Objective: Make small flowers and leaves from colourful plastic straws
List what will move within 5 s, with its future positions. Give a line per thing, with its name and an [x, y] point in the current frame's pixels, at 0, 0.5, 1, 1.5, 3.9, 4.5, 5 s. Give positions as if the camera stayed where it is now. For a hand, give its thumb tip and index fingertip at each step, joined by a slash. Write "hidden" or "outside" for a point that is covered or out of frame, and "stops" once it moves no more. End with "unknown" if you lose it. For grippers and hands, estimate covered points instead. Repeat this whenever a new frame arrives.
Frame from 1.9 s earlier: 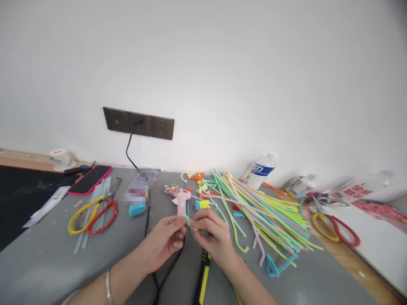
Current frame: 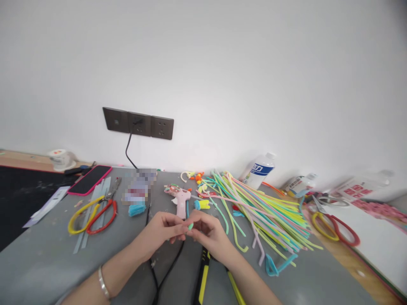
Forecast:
small folded green pipe cleaner piece: [190, 226] [193, 225] [191, 223] [189, 224] [166, 237] stops
long mint green pipe cleaner: [221, 213] [221, 213] [221, 213] [221, 213] [226, 206] [236, 208] [234, 199]
left hand: [191, 226]/[188, 236] [194, 230]/[197, 228] [185, 222]/[189, 225] [181, 221]/[189, 224] unknown
right hand: [186, 232]/[183, 227] [191, 225]/[190, 228] [191, 222]/[188, 225] [187, 226]/[190, 231] [223, 211]/[225, 213] [231, 205]/[226, 205] [241, 189]/[242, 201]

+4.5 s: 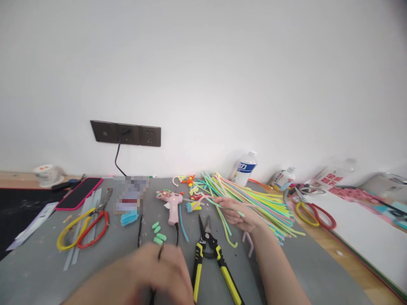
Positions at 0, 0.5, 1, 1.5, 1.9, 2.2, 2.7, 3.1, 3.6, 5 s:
long mint green pipe cleaner: [224, 206] [221, 198] [210, 187] [175, 191] [189, 199] [198, 210] [198, 210] [194, 207] [192, 208] [194, 218]
left hand: [169, 277]/[170, 276] [169, 210]/[162, 220] [169, 212]/[170, 220] [176, 220]/[175, 222] [173, 217]/[175, 223] [174, 222]/[176, 225] [174, 223]/[174, 227] [173, 226]/[175, 231] [176, 231]/[176, 235] [174, 222]/[173, 224]
right hand: [219, 204]/[215, 205] [227, 188]/[229, 199] [218, 192]/[210, 187] [179, 215]/[167, 202] [180, 217]/[180, 215] [180, 218]/[182, 220] [180, 218]/[180, 223] [179, 219]/[180, 224] [178, 224]/[179, 225] [178, 224]/[181, 227]

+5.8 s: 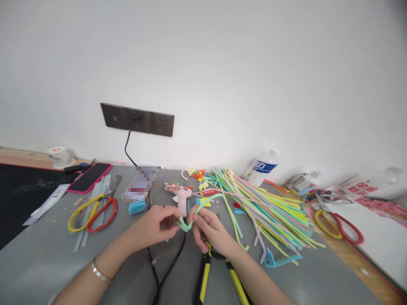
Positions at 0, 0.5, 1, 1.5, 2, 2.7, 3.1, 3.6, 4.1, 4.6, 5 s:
long mint green pipe cleaner: [199, 208] [197, 209] [199, 208] [214, 219] [199, 207] [201, 207] [207, 211] [207, 213] [207, 217] [205, 213] [205, 210]
left hand: [177, 226]/[181, 225] [181, 227]/[184, 226] [180, 226]/[181, 229] [183, 230]/[178, 236] [183, 230]/[185, 228] [182, 226]/[182, 231] [180, 222]/[180, 226] [176, 231]/[176, 234] [189, 224]/[183, 225] [189, 230]/[185, 232] [187, 228]/[187, 233]
right hand: [193, 213]/[189, 223] [192, 216]/[190, 225] [188, 231]/[189, 226] [190, 236]/[193, 233] [190, 229]/[191, 231] [191, 226]/[191, 228] [190, 221]/[189, 226] [192, 217]/[193, 216] [188, 222]/[189, 223] [189, 223]/[192, 227] [188, 220]/[192, 226]

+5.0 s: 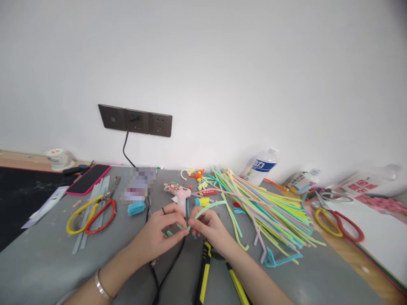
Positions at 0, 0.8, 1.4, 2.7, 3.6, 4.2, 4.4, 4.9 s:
long mint green pipe cleaner: [204, 210] [206, 212] [205, 213] [192, 208] [206, 218] [206, 215] [207, 215] [206, 219]
left hand: [186, 229]/[186, 234] [185, 230]/[186, 233] [189, 232]/[186, 239] [180, 210]/[177, 210] [185, 212]/[179, 219] [188, 217]/[183, 226] [193, 230]/[184, 239] [193, 235]/[183, 244]
right hand: [187, 221]/[191, 227] [188, 222]/[195, 230] [187, 225]/[193, 231] [194, 213]/[190, 213] [192, 218]/[193, 217] [193, 217]/[192, 218] [192, 222]/[194, 224] [190, 225]/[195, 225]

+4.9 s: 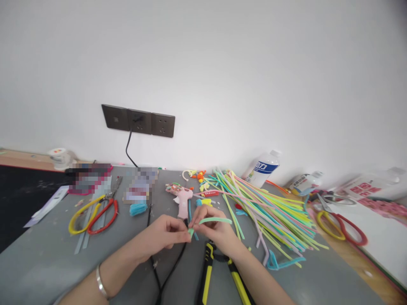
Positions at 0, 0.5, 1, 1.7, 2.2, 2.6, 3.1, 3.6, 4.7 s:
long mint green pipe cleaner: [209, 220] [212, 223] [211, 220] [209, 223] [202, 233] [200, 228] [193, 227] [190, 235] [193, 227]
left hand: [196, 236]/[185, 245] [191, 226]/[190, 229] [189, 226]/[193, 232] [191, 217]/[190, 223] [191, 218]/[188, 226] [192, 218]/[189, 228] [189, 241]/[187, 245] [190, 259]/[186, 259] [186, 210]/[177, 223]
right hand: [193, 226]/[198, 226] [195, 219]/[204, 222] [195, 220]/[204, 221] [196, 218]/[196, 225] [191, 227]/[189, 230] [192, 224]/[191, 227] [188, 239]/[190, 240] [188, 258]/[185, 249] [186, 231]/[186, 230]

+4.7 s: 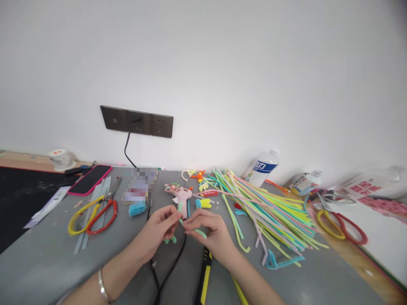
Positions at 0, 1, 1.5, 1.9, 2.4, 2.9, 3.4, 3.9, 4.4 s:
long mint green pipe cleaner: [191, 227] [195, 223] [195, 218] stops
left hand: [184, 210]/[176, 223] [195, 236]/[181, 243] [187, 225]/[186, 228] [187, 225]/[187, 227] [186, 222]/[187, 226] [188, 216]/[181, 225] [193, 226]/[183, 231] [191, 227]/[182, 234] [188, 228]/[187, 231]
right hand: [185, 231]/[184, 230] [189, 229]/[188, 225] [190, 220]/[194, 220] [191, 222]/[194, 221] [190, 221]/[193, 220] [189, 225]/[192, 224] [191, 219]/[195, 220] [188, 224]/[191, 224] [189, 225]/[193, 220]

